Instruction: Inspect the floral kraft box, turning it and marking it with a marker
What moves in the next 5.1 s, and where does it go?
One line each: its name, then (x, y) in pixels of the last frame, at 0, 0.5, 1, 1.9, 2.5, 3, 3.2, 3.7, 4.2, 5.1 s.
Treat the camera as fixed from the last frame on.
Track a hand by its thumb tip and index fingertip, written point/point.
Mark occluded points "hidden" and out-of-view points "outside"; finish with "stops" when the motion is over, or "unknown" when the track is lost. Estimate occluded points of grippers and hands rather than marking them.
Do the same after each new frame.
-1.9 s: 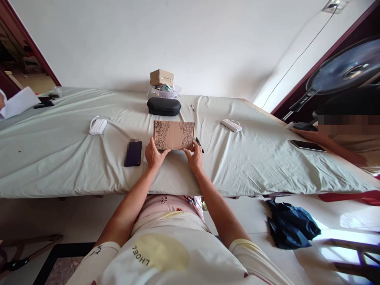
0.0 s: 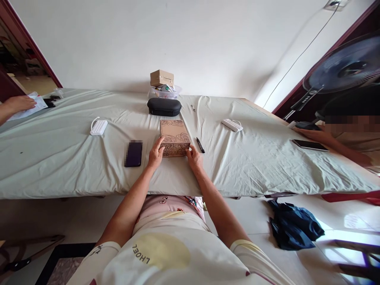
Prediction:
black marker pen: (200, 145) (200, 145) (200, 145) (199, 145) (168, 157) (165, 157) (172, 153) (172, 153) (170, 156) (204, 135)
left hand: (163, 146)/(164, 137) (165, 145)/(164, 139) (165, 145)/(166, 138) (168, 152)/(165, 137) (168, 150)/(166, 136) (168, 149)/(166, 137) (169, 150)/(166, 137) (167, 152)/(166, 137) (167, 151)/(166, 136) (157, 151)/(155, 139)
right hand: (186, 149)/(187, 146) (186, 150)/(186, 147) (193, 146)/(191, 146) (206, 146)/(207, 144) (177, 159)/(176, 158) (174, 159)/(173, 159) (182, 157)/(181, 156) (182, 156)/(181, 155) (178, 160)/(177, 160) (209, 137)/(208, 141)

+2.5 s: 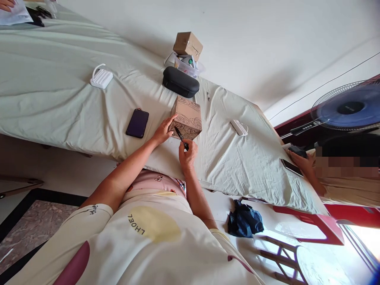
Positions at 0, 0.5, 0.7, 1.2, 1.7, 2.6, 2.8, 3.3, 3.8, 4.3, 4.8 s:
black marker pen: (181, 138) (177, 137) (186, 136) (187, 135) (181, 138) (220, 128) (219, 128) (212, 130) (194, 139) (182, 133) (183, 134)
left hand: (175, 131)/(177, 115) (175, 130)/(178, 116) (175, 131)/(178, 116) (172, 132)/(178, 116) (173, 132)/(177, 115) (162, 128)/(164, 115) (165, 128)/(164, 111) (174, 130)/(167, 109) (174, 129)/(173, 112) (174, 129)/(175, 115) (173, 131)/(176, 115)
right hand: (182, 142)/(181, 141) (179, 142)/(178, 141) (188, 142)/(186, 141) (189, 141)/(188, 140) (183, 143)/(181, 143) (220, 131)/(217, 134) (219, 130)/(215, 133) (215, 133)/(211, 135) (193, 143)/(192, 141) (185, 137)/(183, 133) (184, 141)/(183, 138)

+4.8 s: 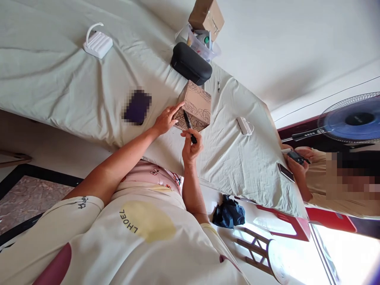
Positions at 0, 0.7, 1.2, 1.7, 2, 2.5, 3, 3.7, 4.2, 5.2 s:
black marker pen: (189, 127) (217, 127) (216, 129) (219, 130) stops
dark purple smartphone: (137, 107) (137, 107) (140, 105) (142, 108) (145, 113) (150, 115) (185, 132) (178, 125) (148, 102) (146, 101)
left hand: (177, 121)/(183, 103) (176, 112)/(173, 100) (137, 108)/(120, 100) (143, 122)/(129, 109) (145, 117)/(133, 108) (143, 119)/(138, 115) (167, 143)/(166, 133) (160, 136)/(159, 127) (137, 105)/(136, 101) (166, 99)/(166, 94)
right hand: (188, 134)/(187, 130) (207, 131)/(205, 129) (206, 129)/(208, 125) (221, 132)/(222, 128) (218, 137)/(219, 133) (214, 138)/(212, 135) (175, 157)/(173, 143) (180, 154)/(177, 145) (213, 117)/(210, 112) (207, 122)/(205, 116)

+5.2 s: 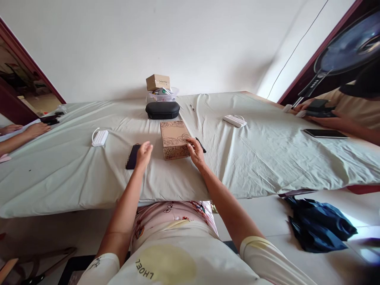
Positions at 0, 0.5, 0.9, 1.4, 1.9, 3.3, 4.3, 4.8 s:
left hand: (151, 146)/(150, 143) (161, 150)/(163, 148) (161, 152)/(164, 148) (160, 145)/(157, 140) (169, 153)/(167, 147) (158, 148)/(157, 144) (172, 154)/(166, 142) (166, 151)/(167, 146)
right hand: (188, 144)/(185, 140) (189, 145)/(187, 141) (190, 146)/(188, 142) (193, 144)/(191, 144) (184, 151)/(185, 152) (188, 147)/(188, 144) (174, 162)/(170, 158) (179, 154)/(177, 145)

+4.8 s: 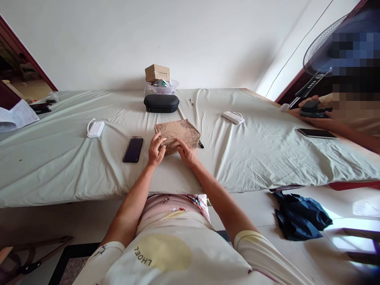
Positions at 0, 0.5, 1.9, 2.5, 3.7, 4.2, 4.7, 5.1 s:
left hand: (165, 144)/(166, 140) (157, 144)/(154, 133) (159, 141)/(155, 139) (156, 143)/(155, 144) (156, 141)/(156, 135) (159, 142)/(153, 133) (156, 146)/(153, 140) (156, 149)/(154, 148)
right hand: (178, 147)/(176, 139) (193, 139)/(192, 140) (193, 141)/(196, 134) (191, 143)/(192, 142) (194, 141)/(191, 141) (182, 147)/(184, 143) (187, 144)/(190, 141) (186, 150)/(187, 147)

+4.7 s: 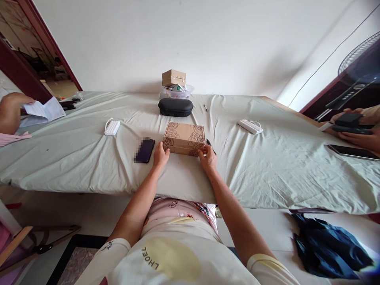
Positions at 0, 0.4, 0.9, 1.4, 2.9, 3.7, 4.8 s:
left hand: (167, 149)/(164, 143) (166, 152)/(164, 151) (168, 144)/(166, 141) (170, 145)/(170, 140) (171, 144)/(166, 136) (165, 146)/(161, 140) (182, 154)/(179, 143)
right hand: (199, 150)/(202, 147) (196, 156)/(198, 153) (208, 148)/(210, 143) (207, 148)/(206, 146) (201, 149)/(202, 138) (202, 150)/(205, 143) unknown

